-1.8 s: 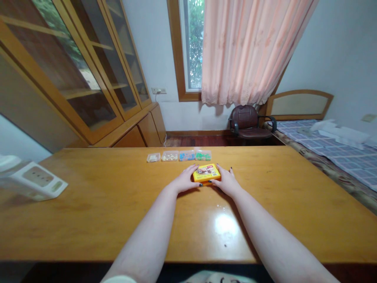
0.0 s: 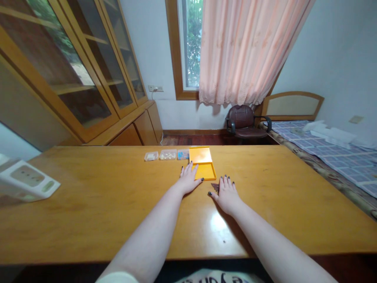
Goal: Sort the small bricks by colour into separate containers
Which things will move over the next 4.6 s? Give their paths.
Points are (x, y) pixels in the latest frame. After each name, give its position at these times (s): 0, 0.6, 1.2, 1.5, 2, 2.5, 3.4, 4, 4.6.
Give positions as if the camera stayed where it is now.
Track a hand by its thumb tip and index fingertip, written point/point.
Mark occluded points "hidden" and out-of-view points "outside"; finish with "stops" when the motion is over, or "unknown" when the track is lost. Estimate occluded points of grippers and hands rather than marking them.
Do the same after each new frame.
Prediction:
pile of small brown bricks: (216, 187) (212, 192) (209, 196) stops
small brown brick: hidden hidden hidden hidden hidden (208, 184) (210, 182) (212, 175) (210, 177)
left hand: (202, 179)/(198, 166) (201, 176)/(197, 165) (199, 180)/(200, 180) (200, 184)/(202, 185) (199, 183)/(199, 185) (196, 185)/(197, 185) (197, 185)/(197, 186) (197, 179)/(197, 180) (196, 191)/(193, 189)
right hand: (210, 192)/(220, 178) (196, 204)/(201, 186) (214, 185)/(211, 186) (215, 189)/(212, 189) (209, 188)/(202, 186) (210, 187)/(207, 186) (210, 183)/(211, 185) (214, 175)/(213, 175) (211, 203)/(212, 204)

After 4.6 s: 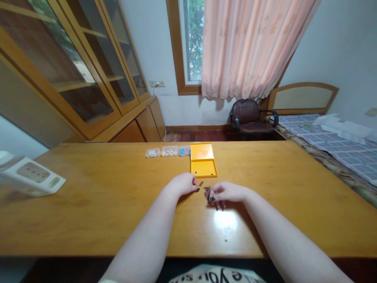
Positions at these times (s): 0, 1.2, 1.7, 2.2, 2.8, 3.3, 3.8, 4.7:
pile of small brown bricks: (209, 195) (205, 186) stops
small brown brick: (197, 188) (199, 171) stops
small brown brick: hidden hidden hidden (214, 180) (211, 170) stops
small brown brick: hidden hidden hidden hidden hidden hidden (214, 183) (207, 171)
left hand: (196, 188)/(194, 186) (197, 176)/(199, 173) (197, 180)/(199, 181) (197, 183)/(197, 183) stops
right hand: (211, 201)/(213, 202) (215, 182)/(214, 183) (216, 183)/(212, 183) (216, 183)/(214, 184) (215, 176)/(213, 178) (216, 185)/(215, 186) (216, 184)/(216, 187) (213, 180)/(211, 182)

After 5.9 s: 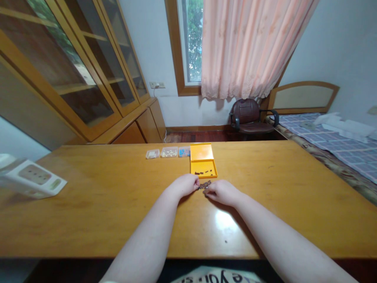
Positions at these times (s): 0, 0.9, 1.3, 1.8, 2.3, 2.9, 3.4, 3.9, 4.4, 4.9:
left hand: (196, 187)/(198, 188) (196, 187)/(196, 188) (196, 187)/(196, 189) (195, 189)/(196, 186) (195, 187)/(196, 189) (197, 178)/(197, 176) (199, 187)/(198, 187) (197, 186)/(197, 187) (198, 184)/(197, 186) (198, 183)/(200, 182)
right hand: (208, 195)/(207, 198) (218, 171)/(215, 172) (214, 188)/(214, 189) (214, 187)/(214, 189) (215, 175)/(214, 175) (215, 186)/(215, 187) (215, 185)/(215, 187) (215, 185)/(215, 187) (215, 178)/(214, 179) (214, 184)/(212, 184)

